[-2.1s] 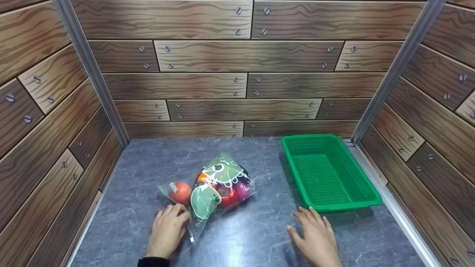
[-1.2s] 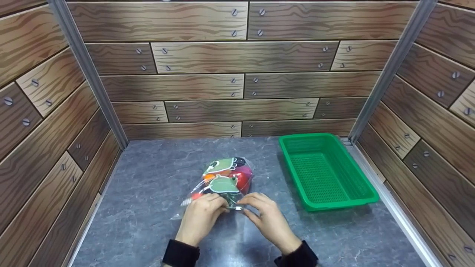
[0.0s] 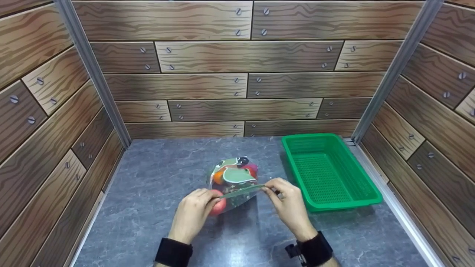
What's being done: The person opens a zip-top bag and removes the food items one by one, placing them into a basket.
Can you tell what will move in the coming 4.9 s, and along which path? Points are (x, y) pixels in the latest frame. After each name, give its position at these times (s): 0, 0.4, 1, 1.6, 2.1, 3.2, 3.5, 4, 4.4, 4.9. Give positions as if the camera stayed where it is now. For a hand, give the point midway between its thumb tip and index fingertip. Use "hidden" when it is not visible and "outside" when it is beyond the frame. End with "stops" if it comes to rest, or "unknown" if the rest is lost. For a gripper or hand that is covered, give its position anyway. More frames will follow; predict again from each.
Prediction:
clear zip-top bag with green cartoon print: (232, 185) (233, 183) (234, 186) (236, 189) (240, 189) (249, 187) (247, 188) (247, 186) (247, 186) (231, 191)
red apple: (216, 204) (216, 196) (222, 203) (231, 212) (238, 215) (241, 206) (240, 208) (249, 206) (246, 206) (238, 211)
left hand: (228, 200) (214, 198) (213, 209) (240, 217) (240, 200) (251, 181) (249, 181) (250, 182) (251, 186) (251, 192)
right hand: (268, 191) (276, 187) (280, 187) (276, 191) (283, 192) (267, 201) (262, 197) (263, 185) (257, 184) (249, 194)

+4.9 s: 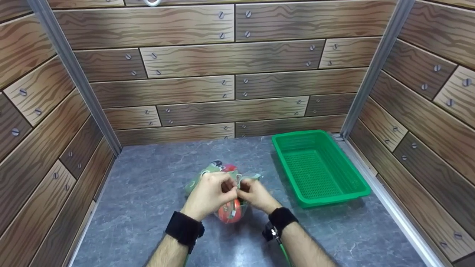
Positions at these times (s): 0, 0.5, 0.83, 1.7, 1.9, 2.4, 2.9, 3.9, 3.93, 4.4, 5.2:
clear zip-top bag with green cartoon print: (223, 191) (204, 212) (206, 212) (211, 203) stops
orange carrot with green top: hidden hidden hidden (231, 191) (236, 183) (256, 166) (281, 154) (309, 171) (309, 171) (303, 176) (300, 180)
red apple: (229, 211) (222, 225) (225, 227) (228, 211) (226, 207) (227, 203) (223, 205) stops
left hand: (242, 192) (236, 193) (231, 190) (228, 172) (225, 167) (223, 169) (214, 172) (215, 167) (215, 167) (219, 167) (221, 169)

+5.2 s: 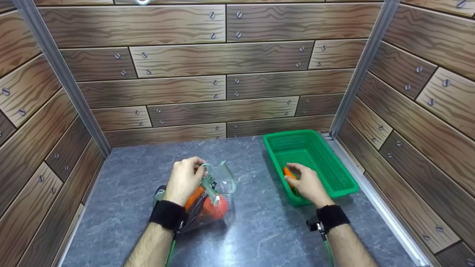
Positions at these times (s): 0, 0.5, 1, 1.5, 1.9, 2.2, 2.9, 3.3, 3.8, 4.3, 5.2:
clear zip-top bag with green cartoon print: (202, 200) (201, 203) (199, 205) (198, 208) (196, 210) (194, 211) (193, 212) (194, 212) (194, 212) (193, 212) (196, 207)
dark purple eggplant: hidden hidden hidden hidden hidden hidden hidden hidden hidden (212, 208) (224, 199)
red apple: (215, 206) (216, 212) (217, 217) (215, 227) (215, 227) (215, 227) (215, 227) (215, 227) (215, 227) (215, 227) (213, 223)
left hand: (213, 169) (216, 174) (218, 182) (217, 188) (213, 191) (214, 192) (215, 194) (215, 193) (215, 194) (214, 193) (213, 184)
right hand: (291, 173) (264, 177) (242, 193) (227, 201) (221, 205) (220, 209) (222, 208) (228, 206) (219, 213) (223, 209) (242, 196)

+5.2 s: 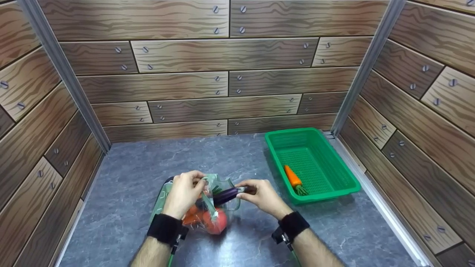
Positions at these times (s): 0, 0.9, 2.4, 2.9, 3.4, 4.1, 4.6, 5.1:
dark purple eggplant: (225, 197) (240, 181) (284, 161) (299, 163) (304, 169) (304, 174) stops
red apple: (215, 221) (216, 211) stops
left hand: (214, 182) (213, 172) (212, 172) (212, 172) (213, 172) stops
right hand: (243, 194) (264, 179) (303, 164) (317, 167) (322, 172) (319, 178) (315, 172) (294, 168)

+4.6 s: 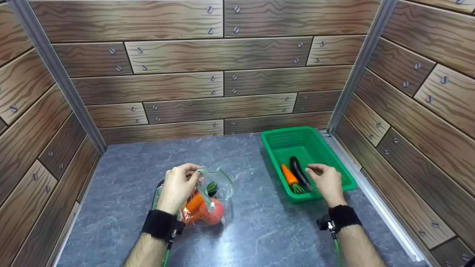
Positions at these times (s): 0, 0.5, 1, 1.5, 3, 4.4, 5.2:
clear zip-top bag with green cartoon print: (197, 197) (197, 198) (198, 199) (197, 201) (190, 208) (187, 206) (187, 206)
left hand: (209, 173) (211, 175) (211, 177) (211, 180) (213, 191) (213, 196) (211, 195)
right hand: (311, 170) (290, 166) (270, 172) (253, 182) (222, 213) (216, 224) (223, 215)

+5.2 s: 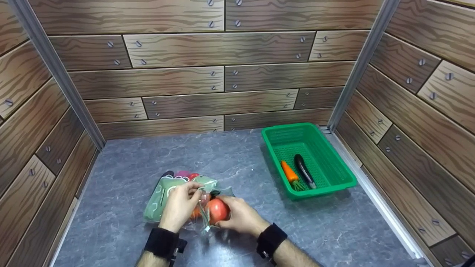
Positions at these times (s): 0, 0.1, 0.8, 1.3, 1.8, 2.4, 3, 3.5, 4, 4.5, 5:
red apple: (217, 211) (218, 209) (226, 199) (231, 192) (245, 178) (274, 162) (295, 162) (308, 165) (313, 173) (311, 176) (310, 180)
right hand: (223, 212) (224, 210) (232, 201) (238, 193) (252, 179) (279, 165) (300, 163) (312, 166) (316, 174) (314, 177) (317, 174)

